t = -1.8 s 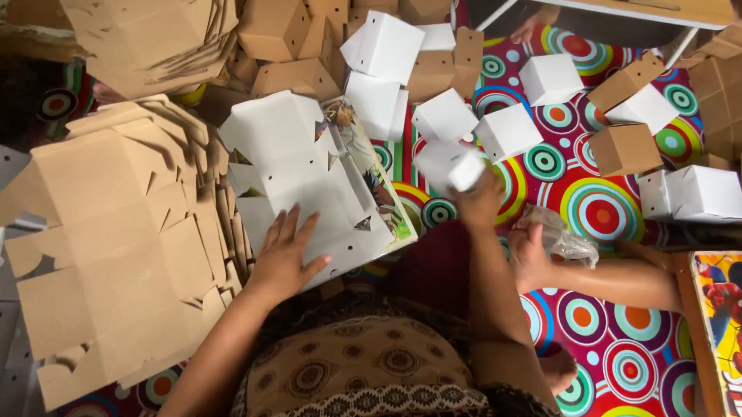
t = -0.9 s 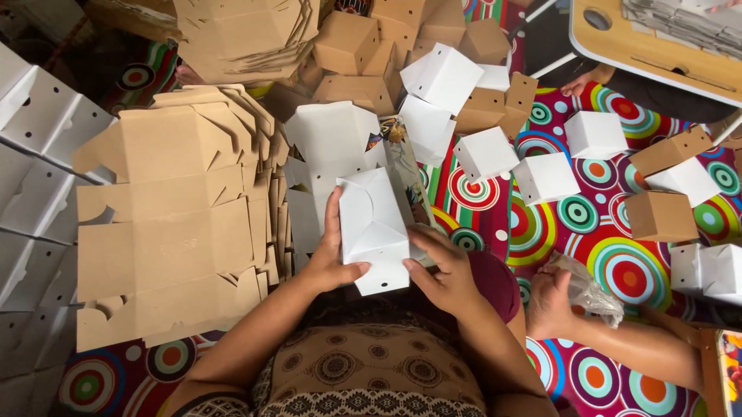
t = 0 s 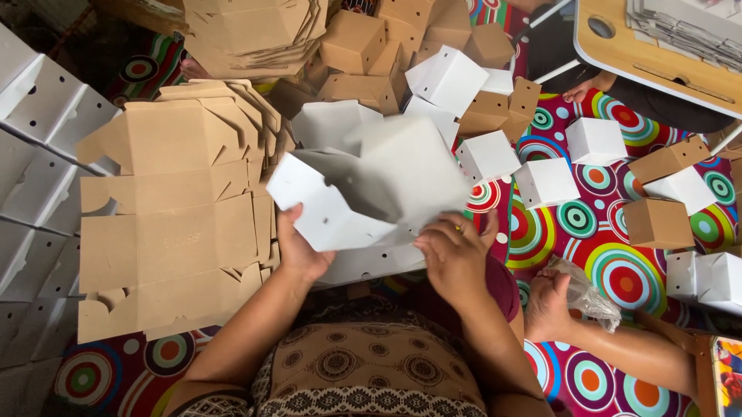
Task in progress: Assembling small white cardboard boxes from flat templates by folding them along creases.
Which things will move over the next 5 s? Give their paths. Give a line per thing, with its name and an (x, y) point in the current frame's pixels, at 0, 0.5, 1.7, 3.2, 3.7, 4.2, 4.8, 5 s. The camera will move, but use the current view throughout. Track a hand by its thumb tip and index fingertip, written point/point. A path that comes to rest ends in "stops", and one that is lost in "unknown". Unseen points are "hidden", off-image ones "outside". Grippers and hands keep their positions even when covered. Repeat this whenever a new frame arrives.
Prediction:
white cardboard box: (369, 191) (353, 191) (341, 179) (365, 167) (369, 164) (348, 155) stops
white cardboard box: hidden hidden (450, 221) (450, 221) (441, 217) (481, 173) (390, 224) (385, 203)
left hand: (294, 201)/(325, 190) (320, 230)/(305, 184) (350, 216)/(354, 213) (300, 137)/(298, 134) (382, 237)/(374, 206) (392, 224)/(377, 177) (373, 259)/(362, 183) (394, 258)/(351, 195)
right hand: (413, 235)/(417, 240) (394, 248)/(404, 249) (373, 222)/(373, 220) (331, 297)/(320, 259) (431, 221)/(441, 193) (501, 202)/(516, 173) (424, 232)/(436, 198) (411, 255)/(436, 211)

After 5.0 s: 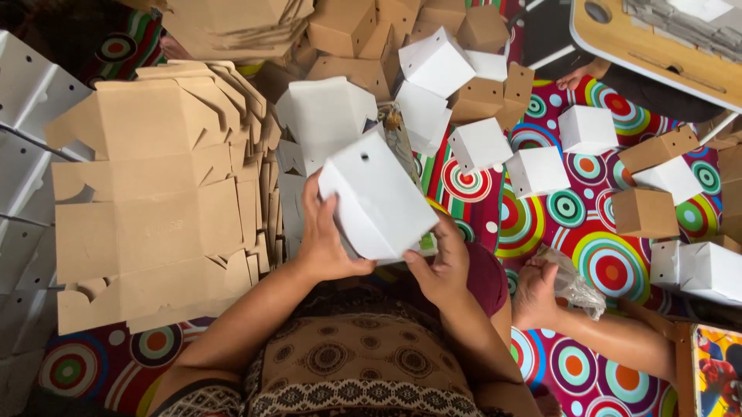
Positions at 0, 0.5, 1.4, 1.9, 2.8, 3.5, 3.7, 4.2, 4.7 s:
white cardboard box: (376, 197) (375, 213) (367, 254) (367, 189) (358, 232) (362, 217) (374, 250) (344, 185) (332, 175)
left hand: (385, 253)/(339, 190) (367, 248)/(377, 226) (337, 294)/(355, 198) (315, 193)/(372, 209) (284, 211)/(333, 222) (319, 194)/(369, 204) (318, 197)/(364, 206) (300, 194)/(358, 195) (283, 195)/(343, 189)
right hand: (403, 250)/(428, 205) (415, 224)/(421, 202) (419, 218)/(417, 231) (433, 230)/(425, 212) (443, 224)/(435, 226) (425, 194)/(424, 185) (408, 197)/(404, 200) (364, 247)/(370, 243) (366, 250)/(373, 221)

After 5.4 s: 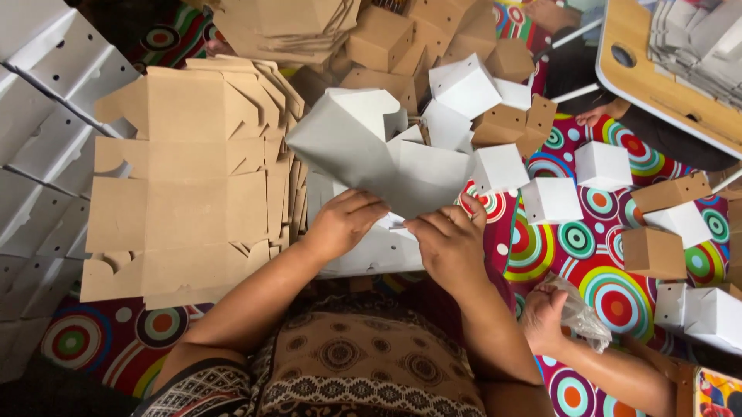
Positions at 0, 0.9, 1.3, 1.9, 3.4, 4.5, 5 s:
white cardboard box: (380, 168) (399, 164) (380, 173) (377, 170) (366, 161) stops
white cardboard box: hidden hidden (503, 153) (490, 168) (230, 159) (227, 172) (220, 166)
left hand: (381, 209)/(390, 206) (329, 139)/(332, 142) (319, 154)/(320, 147) (367, 239)/(368, 192) (201, 161)/(264, 163) (197, 183)/(243, 164) (187, 175)/(230, 155)
right hand: (412, 219)/(406, 225) (418, 246)/(402, 248) (348, 266)/(342, 266) (490, 179)/(526, 179) (286, 207)/(302, 157) (495, 210)/(523, 189) (501, 208)/(518, 214)

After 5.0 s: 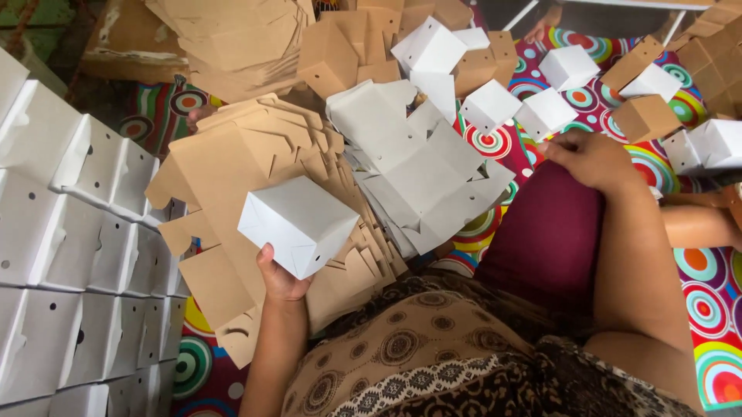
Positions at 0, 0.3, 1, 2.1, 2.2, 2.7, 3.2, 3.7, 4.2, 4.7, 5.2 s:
white cardboard box: (415, 162) (415, 162) (415, 162) (438, 158) (436, 159) (440, 134) stops
white cardboard box: (298, 225) (295, 224) (307, 221) (365, 201) (362, 201) (434, 192) (448, 188) (476, 175) (492, 167) (553, 197) (524, 208)
stack of flat white box templates: (412, 171) (412, 171) (407, 168) (422, 178) (422, 177) (429, 173) stops
left hand: (268, 248)/(287, 216) (265, 248)/(283, 215) (264, 244)/(285, 214) (337, 159)/(356, 149) (335, 166)/(355, 155) (396, 207)/(417, 191) (418, 203)/(417, 192) (420, 192)/(442, 182) (430, 200)/(449, 176) (461, 217)/(450, 179) (464, 221)/(476, 199)
right hand: (544, 148)/(555, 148) (519, 162)/(542, 156) (485, 186)/(495, 176) (507, 174)/(499, 178) (516, 171)/(500, 174) (510, 203)/(511, 188) (520, 199)/(513, 175) (489, 210)/(497, 192) (500, 193)/(498, 196) (548, 212)/(554, 213) (540, 192)/(546, 189)

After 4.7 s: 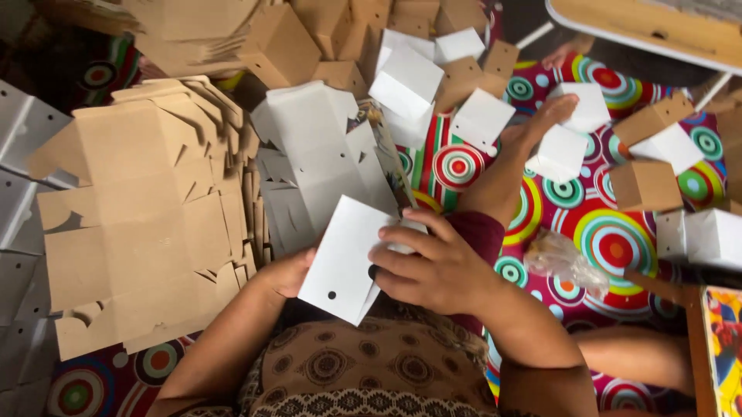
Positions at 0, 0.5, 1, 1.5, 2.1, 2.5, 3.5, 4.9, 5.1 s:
white cardboard box: (359, 257) (345, 256) (338, 184) (332, 186) (316, 162) (314, 170) (332, 189) (325, 172) (325, 172)
left hand: (296, 244)/(329, 193) (300, 249)/(342, 225) (279, 215)/(305, 195) (279, 224)/(302, 203) (360, 245)/(266, 216) (324, 230)/(324, 197) (309, 189)/(309, 194) (250, 140)/(242, 128) (277, 198)/(274, 186)
right hand: (369, 269)/(375, 272) (400, 238)/(404, 236) (352, 234)/(353, 226) (338, 242)/(354, 231) (319, 215)/(314, 196) (339, 205)/(339, 210) (385, 241)/(404, 204) (380, 138)/(381, 121) (384, 132)/(393, 110)

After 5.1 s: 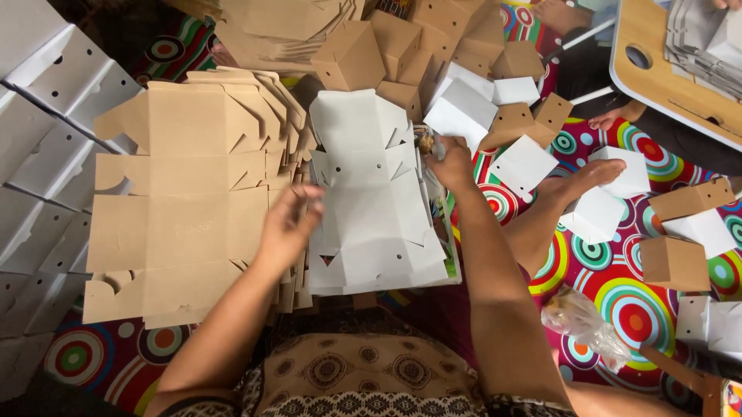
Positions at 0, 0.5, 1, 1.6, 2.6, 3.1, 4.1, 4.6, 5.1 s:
white cardboard box: (460, 112) (460, 112) (460, 112) (455, 105) (350, 193) (352, 206) (372, 217) (369, 230) (350, 221)
left hand: (323, 208)/(322, 195) (340, 249)/(344, 236) (359, 266)/(366, 254) (359, 259)/(366, 244) (300, 205)/(348, 193) (333, 224)/(359, 213) (340, 246)/(359, 220) (350, 264)/(370, 233) (346, 256)/(375, 226)
right hand: (425, 159)/(437, 139) (442, 135)/(447, 138) (580, 148)/(603, 169) (462, 134)/(456, 99) (391, 233)/(388, 213) (404, 221)/(394, 216) (425, 213)/(432, 236) (405, 236)/(411, 220) (405, 244)/(404, 225)

